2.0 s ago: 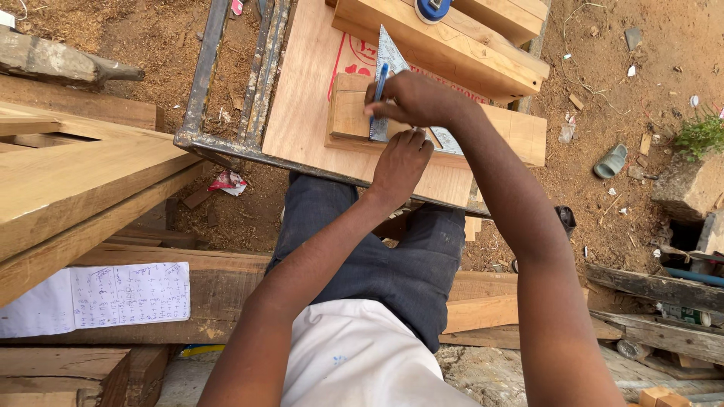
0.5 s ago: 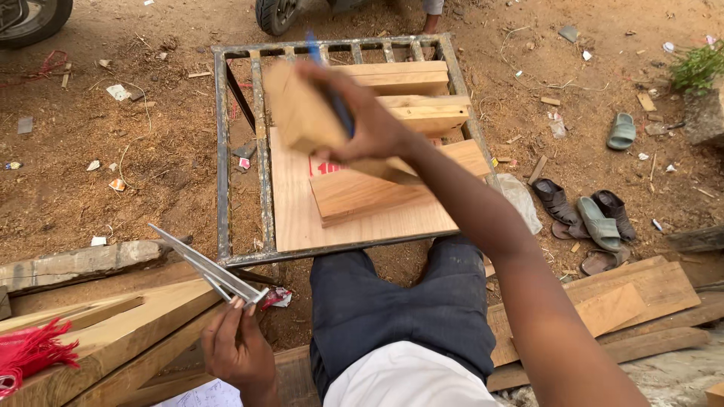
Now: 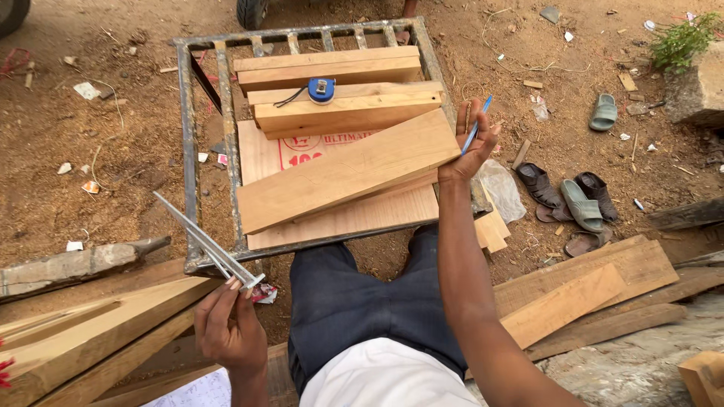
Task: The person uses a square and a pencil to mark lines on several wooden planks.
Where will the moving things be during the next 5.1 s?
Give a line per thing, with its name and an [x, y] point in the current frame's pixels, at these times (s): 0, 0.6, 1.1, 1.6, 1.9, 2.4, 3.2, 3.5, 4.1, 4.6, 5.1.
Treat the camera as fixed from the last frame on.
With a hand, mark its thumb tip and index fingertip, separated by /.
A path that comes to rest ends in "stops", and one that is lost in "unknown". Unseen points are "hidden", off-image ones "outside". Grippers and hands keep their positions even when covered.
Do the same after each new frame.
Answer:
metal triangular speed square: [215, 249] [360, 160] [385, 164] [401, 165] [407, 162] [407, 161] [405, 163] [404, 165] [399, 164] stops
blue pen: [476, 125] [473, 179] [461, 172] [465, 193] [465, 194] [471, 189] [450, 158] [449, 155] [481, 199] [468, 198] [452, 187]
left hand: [245, 288]/[235, 284] [351, 188]/[340, 183] [391, 216]/[382, 201] [404, 202]/[411, 193] [412, 199]/[417, 190] [414, 197]/[417, 188] [410, 199]/[415, 190] [408, 201]/[415, 191] [403, 201]/[410, 192] stops
right hand: [499, 127]/[481, 107] [460, 179]/[473, 169] [443, 167]/[455, 169] [446, 187]/[459, 187] [446, 187]/[459, 187] [460, 183]/[465, 179] [444, 152]/[438, 152] [442, 150]/[437, 151] [477, 189]/[463, 192] [464, 190]/[452, 189] [444, 181]/[440, 179]

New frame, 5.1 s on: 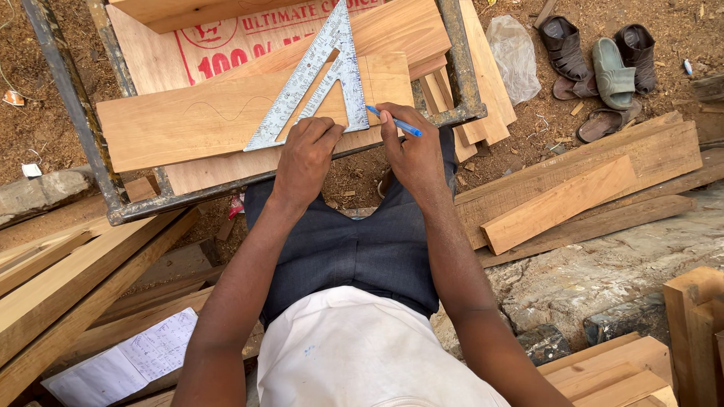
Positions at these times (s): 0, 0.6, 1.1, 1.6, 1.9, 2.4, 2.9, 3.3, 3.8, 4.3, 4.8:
metal triangular speed square: [321, 88] [272, 106] [248, 109] [214, 102] [215, 101] [218, 103] [210, 93] [224, 104] [220, 108] [218, 106] [214, 95]
blue pen: [395, 121] [391, 169] [333, 143] [301, 126] [301, 125] [228, 103] [177, 121] [154, 99] [200, 90] [189, 111] [168, 128]
left hand: [331, 141]/[341, 126] [258, 148]/[256, 132] [288, 178]/[289, 168] [263, 157]/[262, 145] [266, 152]/[266, 145] [271, 152]/[271, 146] stops
right hand: [381, 113]/[379, 109] [367, 179]/[368, 156] [320, 151]/[314, 144] [289, 144]/[292, 133] [288, 143]/[291, 131] [216, 103]/[220, 103] [162, 134]/[191, 137] [144, 119]/[152, 111] [188, 99]/[196, 97] [176, 121]/[189, 124] [155, 143]/[184, 133]

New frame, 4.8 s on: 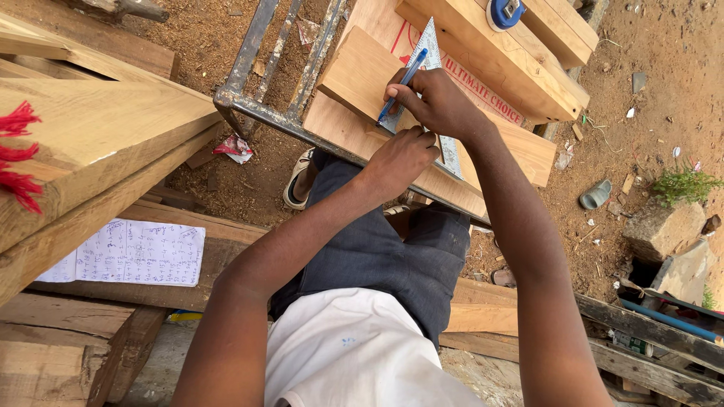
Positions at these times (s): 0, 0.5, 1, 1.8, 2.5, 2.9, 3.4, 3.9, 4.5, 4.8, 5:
metal triangular speed square: [425, 90] [422, 107] [412, 98] [397, 81] [403, 84] [403, 92] [404, 103] [402, 101] [402, 107] stops
blue pen: [402, 87] [423, 37] [469, 90] [408, 87] [390, 74] [389, 73] [392, 56] [387, 50] [421, 68] [414, 81] [408, 85]
left hand: [422, 162]/[427, 156] [421, 163]/[428, 157] [414, 159]/[420, 155] [404, 150]/[406, 149] [406, 149]/[406, 147] [404, 149]/[406, 147] [405, 151]/[405, 148] [398, 153]/[402, 151] [405, 163]/[412, 159] [420, 173]/[430, 168] [419, 171]/[431, 163]
right hand: [389, 89]/[394, 96] [404, 55]/[415, 56] [450, 90]/[447, 87] [396, 89]/[386, 87] [378, 73]/[374, 84] [377, 73]/[374, 83] [374, 69]/[381, 74] [368, 68]/[379, 68] [396, 70]/[399, 66] [395, 84]/[392, 78] [390, 87]/[389, 79]

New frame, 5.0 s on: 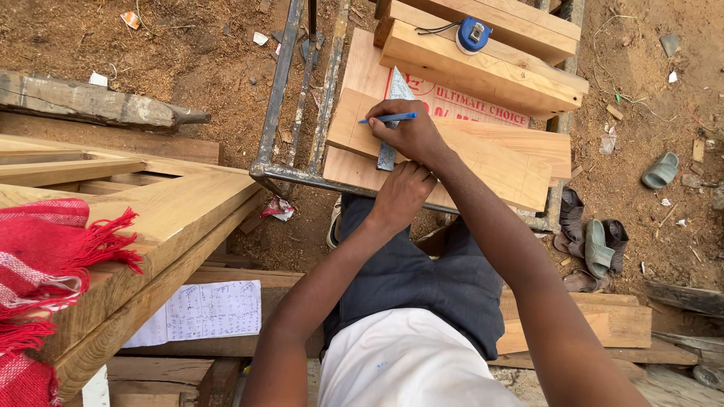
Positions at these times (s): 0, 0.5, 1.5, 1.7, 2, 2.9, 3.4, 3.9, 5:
metal triangular speed square: [396, 136] [411, 141] [267, 185] [275, 181] [284, 136] [300, 137] [298, 136] stops
blue pen: [388, 118] [422, 100] [596, 205] [538, 185] [490, 159] stops
left hand: [422, 187]/[431, 178] [422, 189]/[429, 182] [286, 198]/[269, 194] [293, 188]/[278, 183] [304, 155]/[293, 148] [334, 140]/[316, 135] stops
right hand: [373, 123]/[371, 117] [405, 101]/[398, 95] [567, 189]/[567, 190] [506, 180]/[506, 180] [462, 164]/[463, 161] stops

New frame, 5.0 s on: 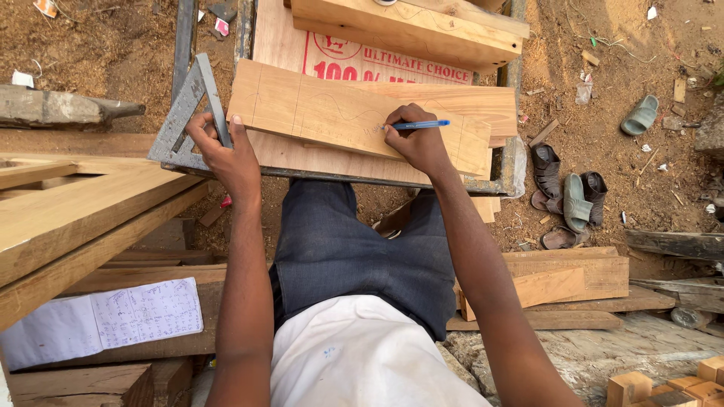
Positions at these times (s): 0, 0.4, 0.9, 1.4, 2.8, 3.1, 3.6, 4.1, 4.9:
metal triangular speed square: [190, 121] [197, 129] [202, 135] [207, 138] [209, 132] [196, 137] [194, 146] [271, 116] [277, 104]
blue pen: [415, 124] [434, 166] [472, 205] [470, 212] [534, 211] [432, 129] [590, 189] [543, 218] [585, 260]
pale wooden plank: [360, 119] [362, 136] [362, 142] [363, 145] [418, 124] [420, 114] [573, 158] [540, 214] [546, 177]
left hand: [235, 122]/[211, 117] [240, 130]/[217, 124] [242, 133]/[219, 127] [245, 137]/[220, 130] [245, 151]/[236, 149] [233, 155]/[222, 155] [236, 167]/[223, 165] [279, 156]/[269, 151] [304, 139]/[296, 136]
right hand: [388, 131]/[391, 128] [420, 156]/[430, 136] [456, 191]/[486, 175] [457, 194]/[485, 181] [528, 186]/[544, 174] [410, 165]/[428, 99] [539, 197]/[596, 164] [520, 211]/[550, 210] [591, 238]/[594, 236]

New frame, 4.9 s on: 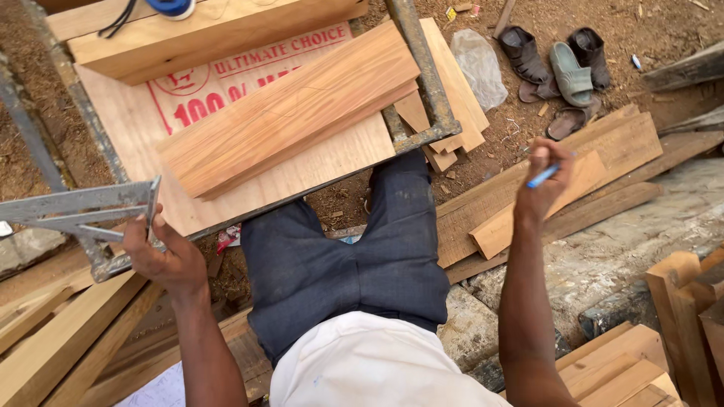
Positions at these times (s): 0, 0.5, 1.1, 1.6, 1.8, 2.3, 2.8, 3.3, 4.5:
metal triangular speed square: [96, 209] [65, 227] [70, 223] [132, 217] [133, 213] [124, 218] [102, 206] [157, 176] [300, 127]
blue pen: [542, 176] hidden hidden [397, 108] [400, 96] [382, 126] [377, 153] [373, 199] [403, 205]
stacked pair of reddish wooden planks: [291, 110] [291, 110] [291, 110] [273, 130] [275, 126] [263, 149] [246, 156] [257, 146] [257, 146]
left hand: [155, 220]/[142, 223] [130, 221]/[117, 221] [129, 218]/[115, 219] [168, 206]/[152, 198] [170, 205]/[157, 199] [151, 211]/[136, 204] [129, 220]/[113, 214] [173, 208]/[133, 188] [311, 172]/[316, 159]

